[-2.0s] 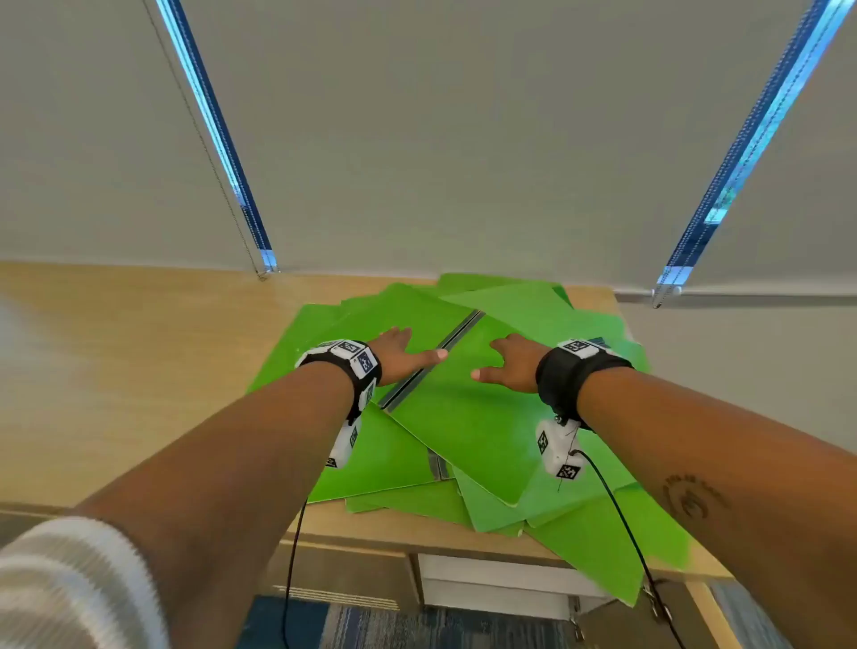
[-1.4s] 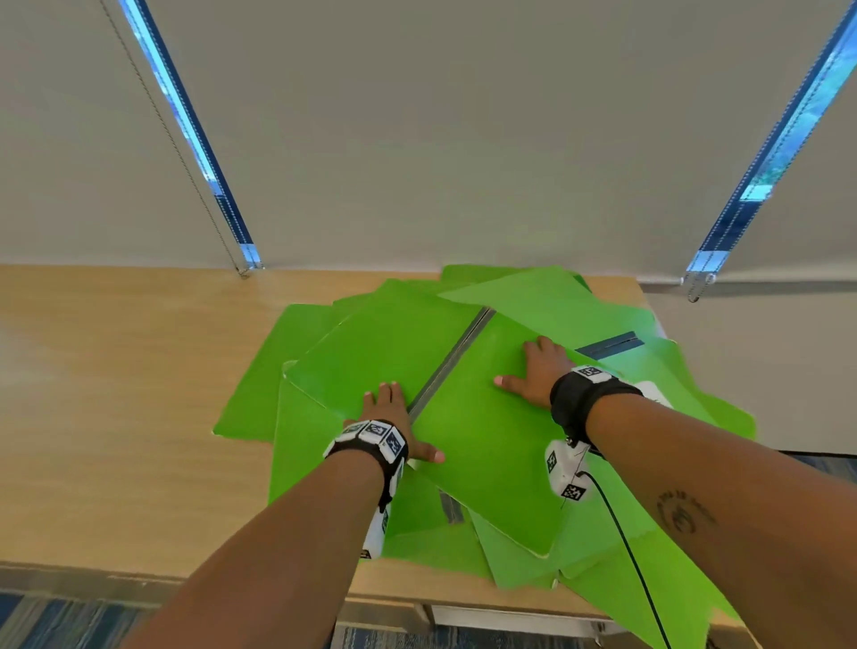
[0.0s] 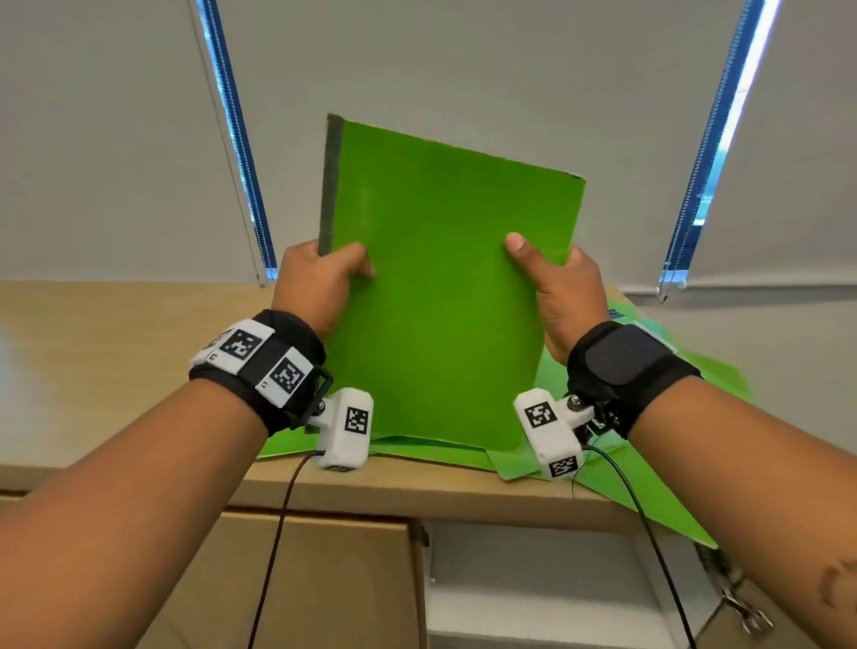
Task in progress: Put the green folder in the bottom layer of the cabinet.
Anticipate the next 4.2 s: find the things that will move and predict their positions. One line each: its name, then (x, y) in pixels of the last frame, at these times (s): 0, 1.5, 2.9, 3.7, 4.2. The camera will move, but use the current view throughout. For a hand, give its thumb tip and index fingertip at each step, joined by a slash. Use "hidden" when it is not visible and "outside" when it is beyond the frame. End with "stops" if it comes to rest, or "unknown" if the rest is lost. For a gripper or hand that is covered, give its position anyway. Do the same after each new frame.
plain green folder with grey spine: (442, 288) (516, 586) outside stops
left hand: (373, 267)/(365, 276) (488, 619)/(460, 577) (503, 594)/(493, 545) (521, 487)/(523, 429) (589, 477)/(550, 475)
right hand: (508, 234)/(523, 234) (570, 619)/(576, 587) (499, 561)/(512, 546) (548, 447)/(554, 417) (612, 390)/(633, 393)

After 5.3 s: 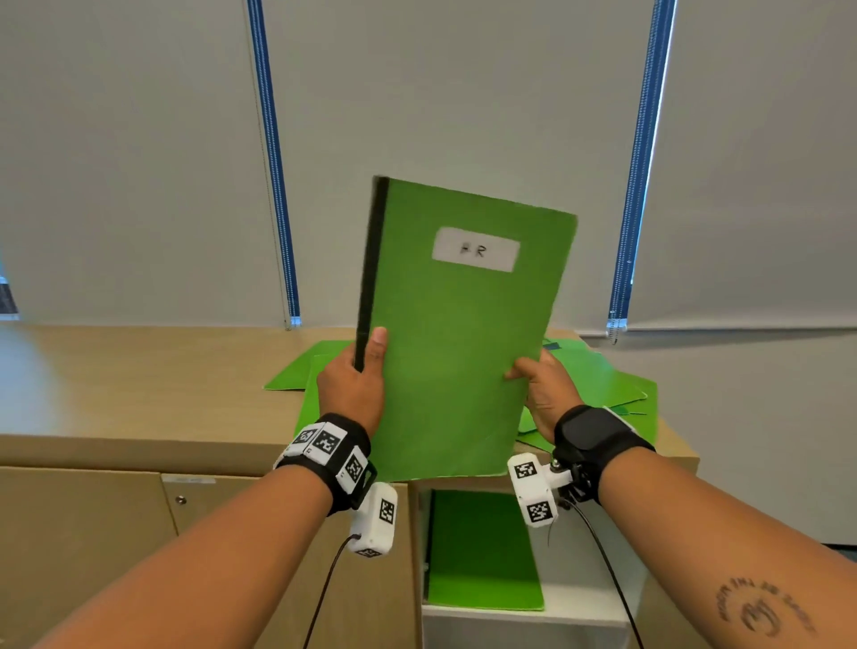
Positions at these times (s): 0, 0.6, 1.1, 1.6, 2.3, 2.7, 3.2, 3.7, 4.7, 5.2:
green folder labelled H.R: (458, 332) (384, 460) (497, 591) (505, 545) (469, 514) (488, 548) stops
glossy green folder with grey spine: (425, 376) (425, 376) (425, 376) (425, 376) (425, 376) (425, 376) (425, 376) (425, 376) (443, 414) (447, 353)
left hand: (378, 331)/(376, 371) (294, 476)/(296, 471) (426, 611)/(422, 614) (504, 612)/(471, 553) (480, 606)/(474, 573) (487, 566)/(483, 536) (478, 528)/(480, 488) (468, 422)/(452, 383) (471, 429)/(397, 416) (404, 345)/(362, 346)
right hand: (504, 373)/(503, 355) (464, 482)/(451, 465) (552, 614)/(548, 608) (546, 560)/(552, 548) (504, 562)/(522, 538) (485, 549)/(485, 517) (479, 510)/(464, 486) (471, 408)/(483, 384) (542, 381)/(549, 394) (549, 322)/(530, 338)

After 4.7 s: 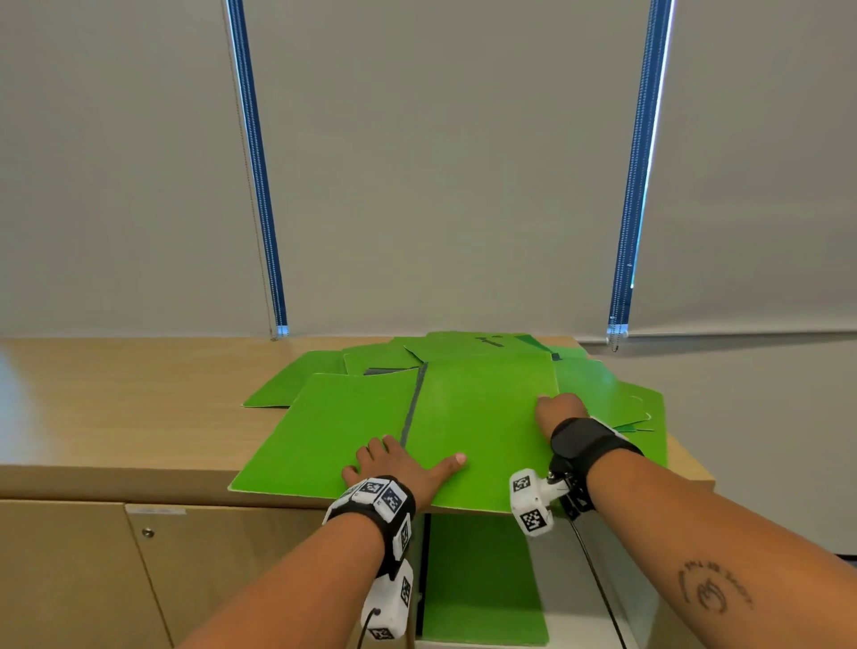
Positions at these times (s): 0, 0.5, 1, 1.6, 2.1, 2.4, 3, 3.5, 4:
glossy green folder with grey spine: (435, 431) (438, 366) (457, 337) (455, 450) (480, 600) (504, 603) (486, 575) (476, 570) (475, 567)
left hand: (463, 454)/(383, 437) (386, 364)/(342, 362) (396, 380)/(393, 364) (358, 463)/(366, 476) (398, 621)/(403, 631) (432, 621)/(432, 623) outside/(480, 597) (485, 645)/(484, 598) (483, 648)/(478, 600)
right hand: (541, 397)/(549, 411) (547, 334)/(527, 351) (522, 321)/(522, 343) (521, 461)/(525, 445) (543, 618)/(548, 615) (557, 619)/(560, 614) (527, 570)/(533, 555) (522, 575)/(525, 564) (510, 578)/(521, 559)

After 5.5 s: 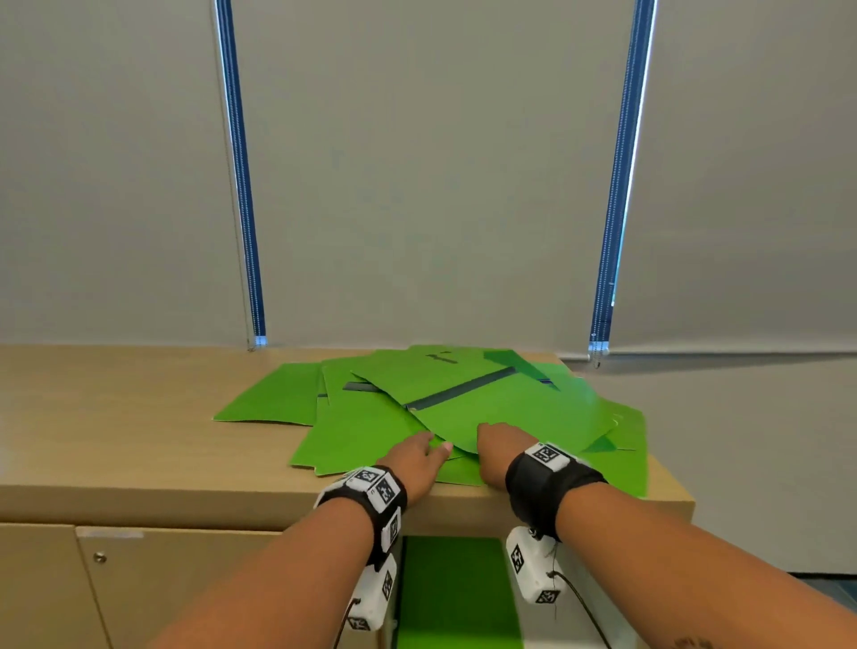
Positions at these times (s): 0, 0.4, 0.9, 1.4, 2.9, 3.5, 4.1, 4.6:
green folder with black scribble: (495, 404) (468, 426) (447, 443) (416, 498) (435, 402) (425, 374) (461, 437) (395, 445)
left hand: (451, 445)/(430, 433) (409, 442)/(334, 420) (400, 472)/(355, 444) (315, 437)/(322, 434) (332, 391)/(344, 380) (304, 366)/(317, 362) (355, 421)/(336, 346) (371, 406)/(353, 408)
right hand: (490, 458)/(488, 447) (486, 505)/(470, 506) (465, 450)/(480, 441) (460, 441)/(503, 413) (505, 391)/(503, 363) (521, 363)/(507, 342) (524, 400)/(501, 354) (470, 375)/(504, 297)

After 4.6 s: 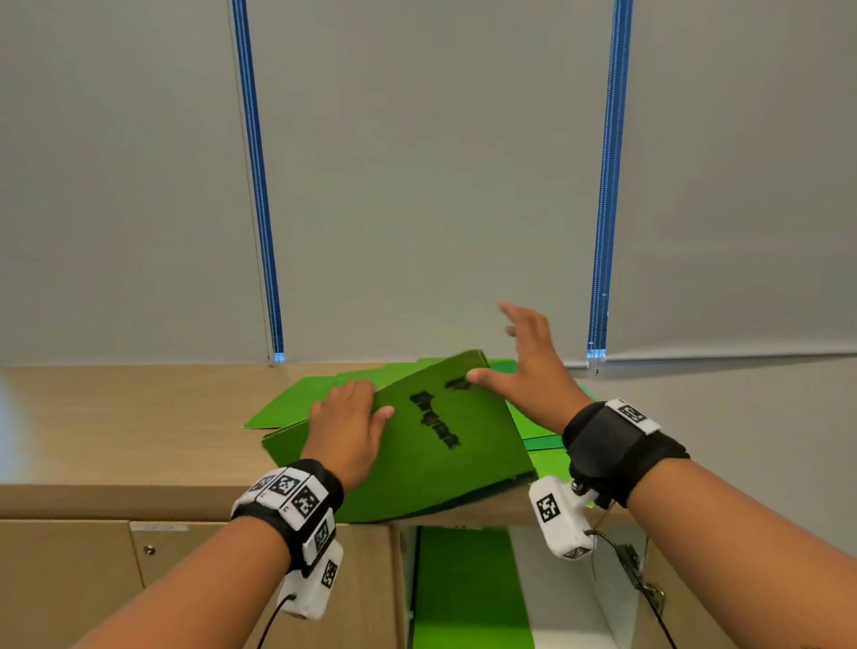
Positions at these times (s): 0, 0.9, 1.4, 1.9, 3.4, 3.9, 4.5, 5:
green folder with black scribble: (408, 442) (452, 473) (441, 441) (448, 515) (464, 572) (462, 572) (477, 577) (477, 577)
left hand: (388, 405)/(373, 407) (360, 407)/(302, 359) (373, 419)/(369, 420) (370, 501)/(370, 503) (455, 645)/(445, 618) outside/(455, 617) (472, 583)/(465, 549) (465, 453)/(457, 421)
right hand: (470, 376)/(497, 310) (501, 439)/(507, 438) (507, 388)/(559, 320) (500, 494)/(513, 477) (514, 588)/(513, 576) (505, 595)/(514, 583) (467, 565)/(465, 554) (476, 451)/(480, 448)

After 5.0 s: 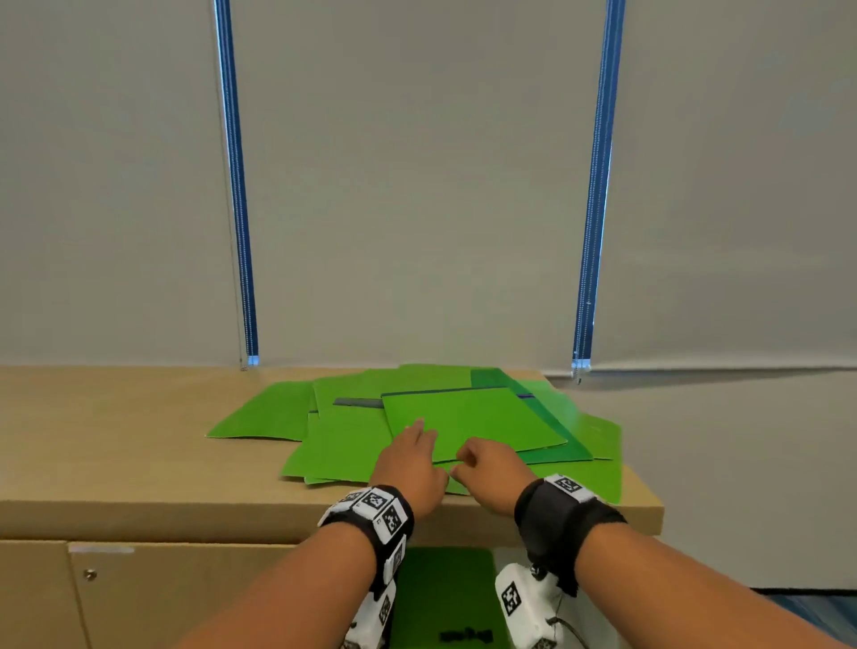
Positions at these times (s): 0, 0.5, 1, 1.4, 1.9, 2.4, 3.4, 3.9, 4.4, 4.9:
plain green folder with grey spine: (469, 419) (448, 441) (447, 473) (442, 466) (425, 575) outside (453, 624) (449, 627) (445, 616) (445, 616)
left hand: (442, 468)/(435, 432) (442, 501)/(425, 485) (458, 463)/(443, 456) (350, 455)/(364, 466) (330, 593)/(342, 607) outside outside/(435, 632) outside/(429, 642) (436, 640)/(437, 600) (421, 535)/(430, 525)
right hand: (455, 466)/(459, 462) (488, 471)/(505, 463) (500, 479)/(499, 465) (501, 471)/(498, 456) (498, 587)/(487, 571) outside (500, 606)/(501, 585) (475, 611)/(492, 583) (446, 609)/(449, 579) (429, 523)/(425, 531)

